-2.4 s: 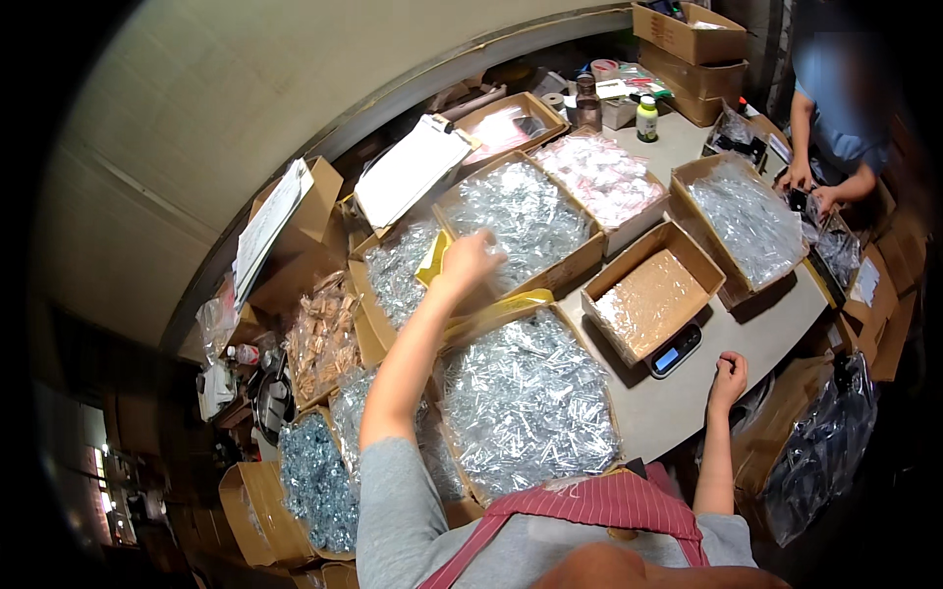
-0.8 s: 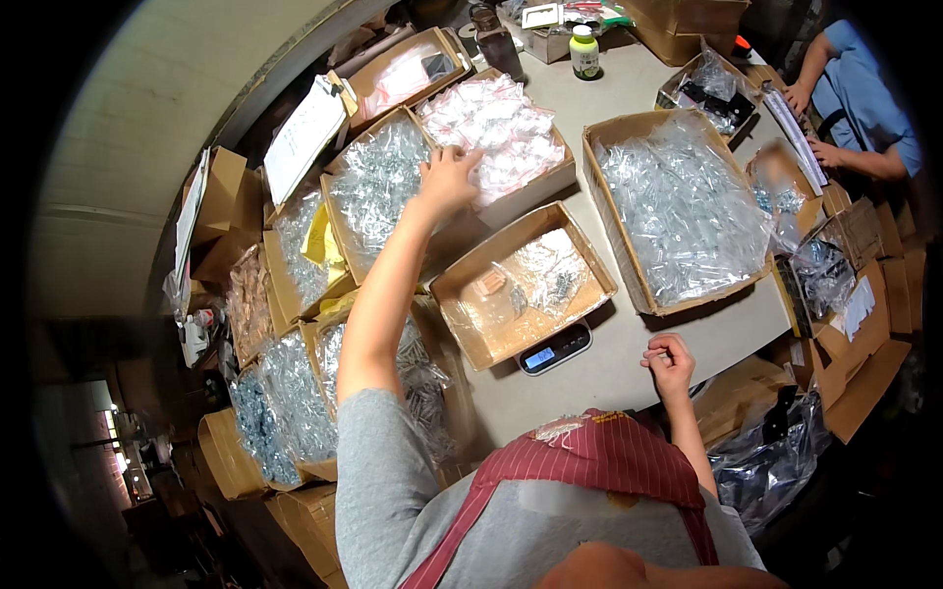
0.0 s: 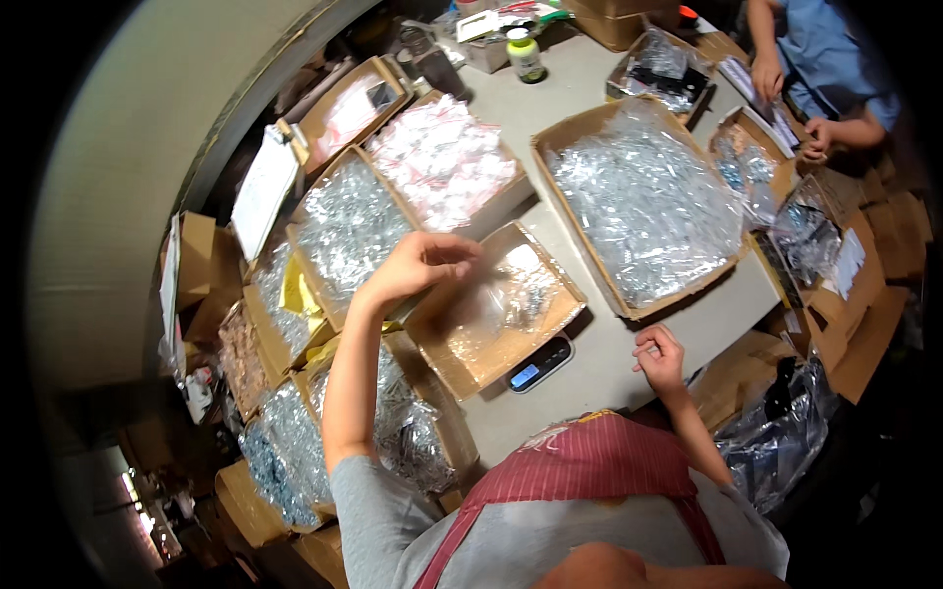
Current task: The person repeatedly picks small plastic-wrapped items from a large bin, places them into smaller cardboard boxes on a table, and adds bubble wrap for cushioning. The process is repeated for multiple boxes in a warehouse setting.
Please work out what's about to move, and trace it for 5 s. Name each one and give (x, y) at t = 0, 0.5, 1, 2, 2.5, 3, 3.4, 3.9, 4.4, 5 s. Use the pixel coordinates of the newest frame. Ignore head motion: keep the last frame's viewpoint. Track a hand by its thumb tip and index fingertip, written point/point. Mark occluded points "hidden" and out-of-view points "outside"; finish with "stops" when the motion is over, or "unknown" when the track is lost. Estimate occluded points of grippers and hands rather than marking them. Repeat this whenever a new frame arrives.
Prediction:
clear packet of thin metal parts: hidden (604, 192) (547, 204) hidden hidden hidden hidden hidden hidden hidden
clear packet of silver bolts: hidden hidden hidden hidden (369, 371) (298, 418) (285, 428) hidden hidden hidden
packet of bluish fittings: hidden hidden hidden hidden hidden hidden hidden (262, 471) (249, 473) (495, 306)
left hand: (460, 264)/(476, 249) (586, 201)/(608, 181) (524, 212)/(537, 193) (354, 312)/(370, 303) (373, 384)/(367, 361) (276, 408)/(276, 409) (282, 417)/(260, 414) (266, 469)/(253, 466) (262, 464)/(247, 461) (466, 349)/(445, 302)
right hand: (641, 351)/(640, 345) (640, 349)/(640, 342) (641, 345)/(642, 339) (645, 340)/(646, 330) (657, 324)/(655, 316) (662, 324)/(663, 316) (653, 340)/(657, 322) (649, 340)/(652, 321) (635, 352)/(638, 333) (619, 374)/(618, 359)

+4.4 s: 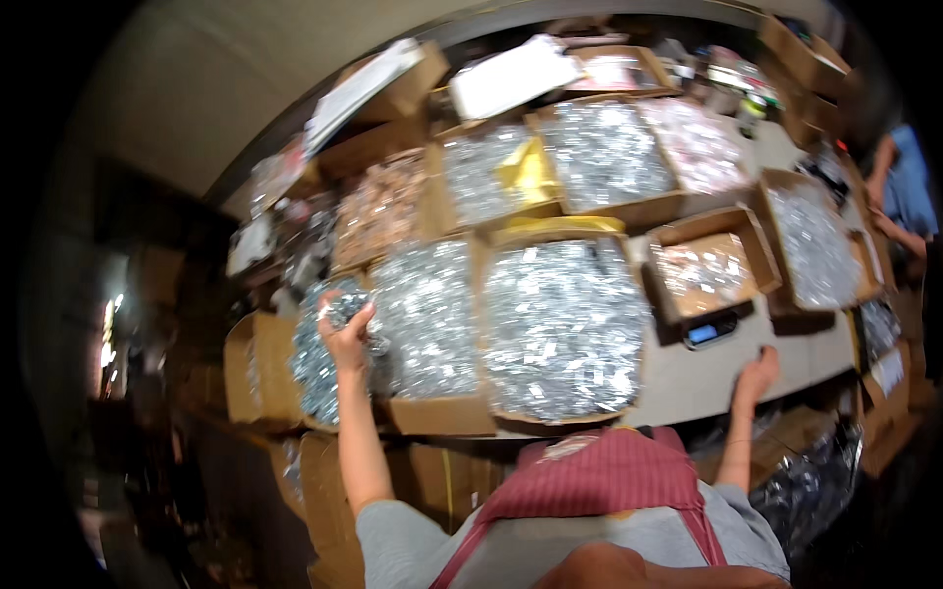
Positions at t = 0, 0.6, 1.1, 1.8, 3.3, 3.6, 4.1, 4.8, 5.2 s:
packet of bluish fittings: (345, 308) (719, 261) (719, 261) (719, 261) (719, 261) (719, 261) (719, 261) (719, 261) hidden
bagged silver bar: hidden hidden hidden hidden (300, 470) (271, 449) (274, 395) (711, 276) (702, 267)
left hand: (372, 306)/(348, 294) (693, 278)/(690, 235) (387, 302)/(395, 292) (263, 364)/(259, 360) (311, 473)/(314, 474) (271, 479)/(272, 476) (246, 401)/(254, 400) (658, 203)/(673, 216) (581, 312)/(588, 295)
right hand: (756, 364)/(764, 348) (750, 371)/(754, 357) (753, 362)/(760, 345) (700, 365)/(719, 357) (691, 364)/(715, 364) (708, 368)/(730, 367) (718, 365)/(728, 349) (695, 374)/(704, 362) (696, 376)/(699, 364)

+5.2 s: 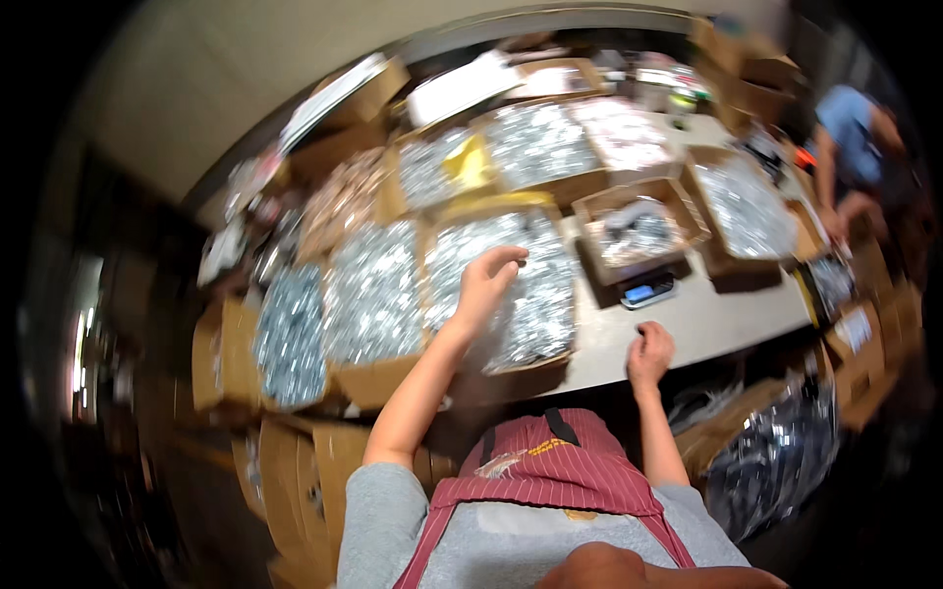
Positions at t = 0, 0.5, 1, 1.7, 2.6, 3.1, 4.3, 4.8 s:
plastic-wrapped black metal legs: hidden hidden hidden (349, 498) (330, 502) (252, 538) (352, 581) (324, 573)
left hand: (516, 266)/(523, 253) (304, 467)/(305, 461) (345, 511)/(338, 506) (361, 511)/(351, 498) (335, 501)/(330, 493) (242, 543)/(237, 514) (346, 583)/(344, 574) (315, 574)/(315, 558)
right hand: (643, 340)/(644, 329) (649, 330)/(647, 316) (591, 389)/(600, 362) (559, 446)/(573, 432) (541, 436)/(545, 427) (334, 437)/(331, 429) (345, 478)/(338, 468) (326, 473)/(330, 468)

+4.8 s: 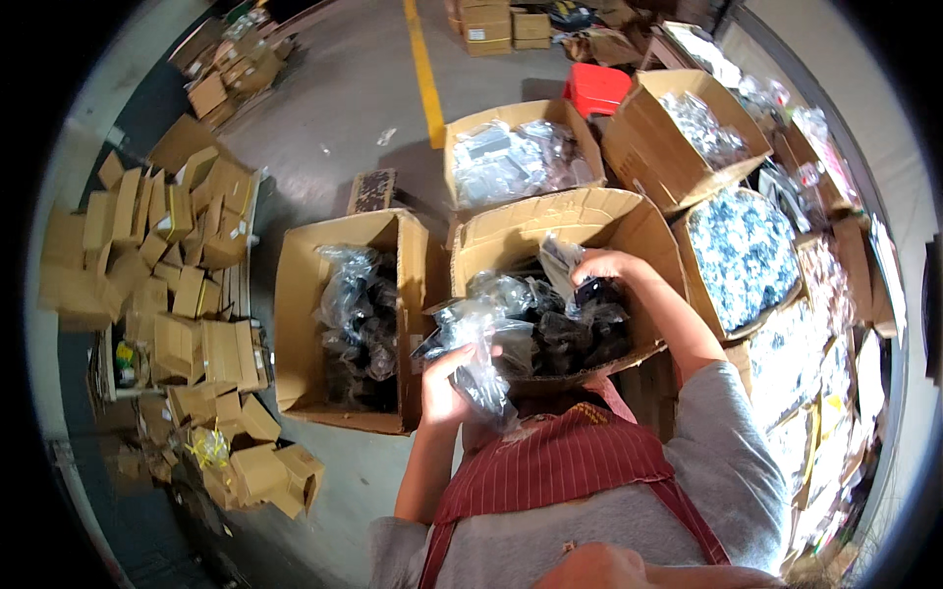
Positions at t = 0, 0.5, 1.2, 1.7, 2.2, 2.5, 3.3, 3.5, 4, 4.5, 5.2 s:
small cardboard tray: hidden hidden (774, 531) (774, 531) (774, 531) (772, 526) outside outside outside outside outside
bagged silver bar: hidden hidden (781, 522) (781, 522) (781, 522) (781, 522) outside outside hidden hidden hidden
plastic-wrapped black metal legs: (469, 358) (602, 388) (692, 568) (754, 564) (800, 515) (779, 533) (734, 587) (739, 578) (737, 579) (743, 569) outside
left hand: (462, 348)/(481, 329) (592, 377)/(605, 375) (691, 549)/(686, 558) (754, 542)/(743, 554) (800, 500)/(801, 499) (768, 538)/(770, 527) outside/(731, 583) (724, 584)/(731, 577) (724, 582)/(727, 578) (733, 567)/(729, 561) outside
right hand: (578, 286)/(577, 285) (602, 402)/(611, 360) (683, 582)/(701, 563) (734, 578)/(754, 567) (743, 581)/(737, 572) (759, 559)/(747, 551) outside outside outside outside outside

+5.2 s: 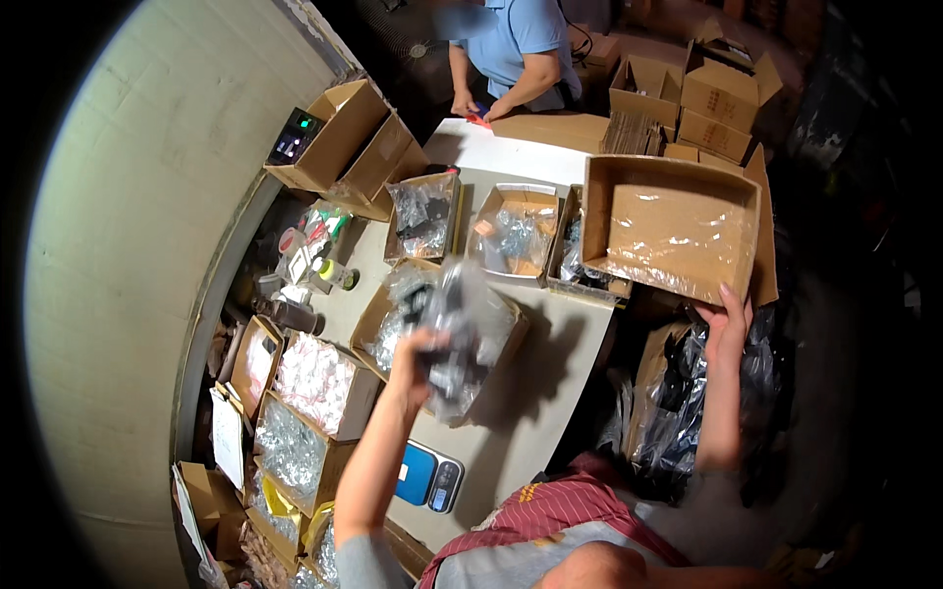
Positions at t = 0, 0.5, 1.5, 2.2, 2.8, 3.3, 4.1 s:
small cardboard tray: (670, 228) (739, 282) (386, 465) stops
plastic-wrapped black metal legs: (449, 336) (515, 222) (496, 235) stops
left hand: (442, 338)/(462, 328) (497, 237)/(476, 226) outside (265, 543)/(260, 542) (250, 533)/(248, 527) (261, 531)/(251, 525) (301, 461)/(286, 451)
right hand: (726, 288)/(733, 270) (778, 351)/(780, 328) (417, 413)/(431, 410) (529, 420)/(525, 415) (535, 430)/(529, 425) (539, 430)/(534, 428) (527, 443)/(522, 444)

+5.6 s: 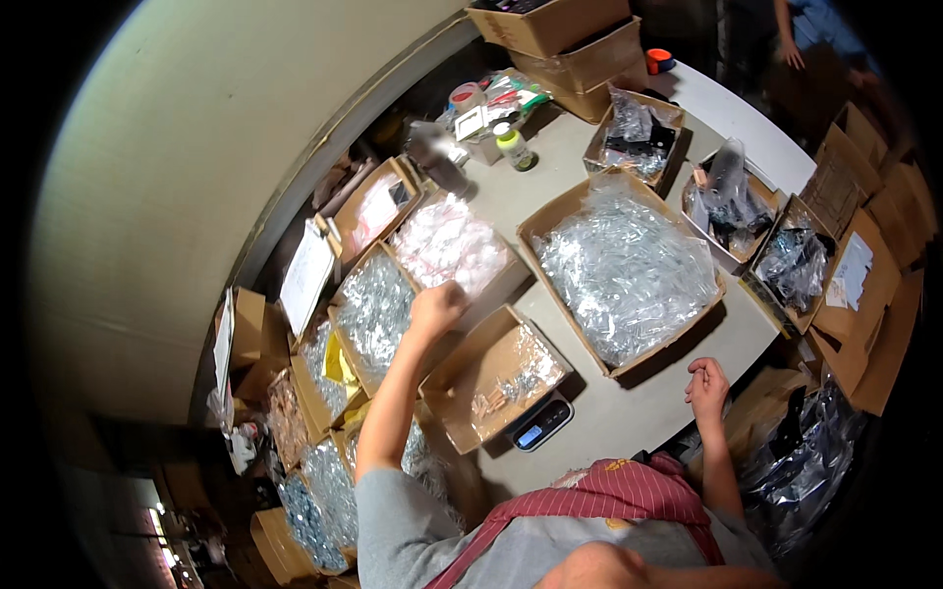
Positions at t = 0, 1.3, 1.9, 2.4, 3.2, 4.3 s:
clear packet of silver bolts: hidden hidden (368, 450) (306, 515) hidden (482, 397)
packet of bluish fittings: hidden hidden hidden hidden (309, 521) (490, 369)
left hand: (463, 299)/(454, 294) (497, 376)/(497, 358) (374, 443)/(369, 440) (313, 503)/(309, 502) (313, 507)/(317, 508) (419, 383)/(435, 371)
right hand: (700, 371)/(693, 371) (706, 365)/(700, 362) (717, 352)/(712, 345) (672, 397)/(673, 385) (654, 392)/(658, 378) (620, 429)/(624, 416)

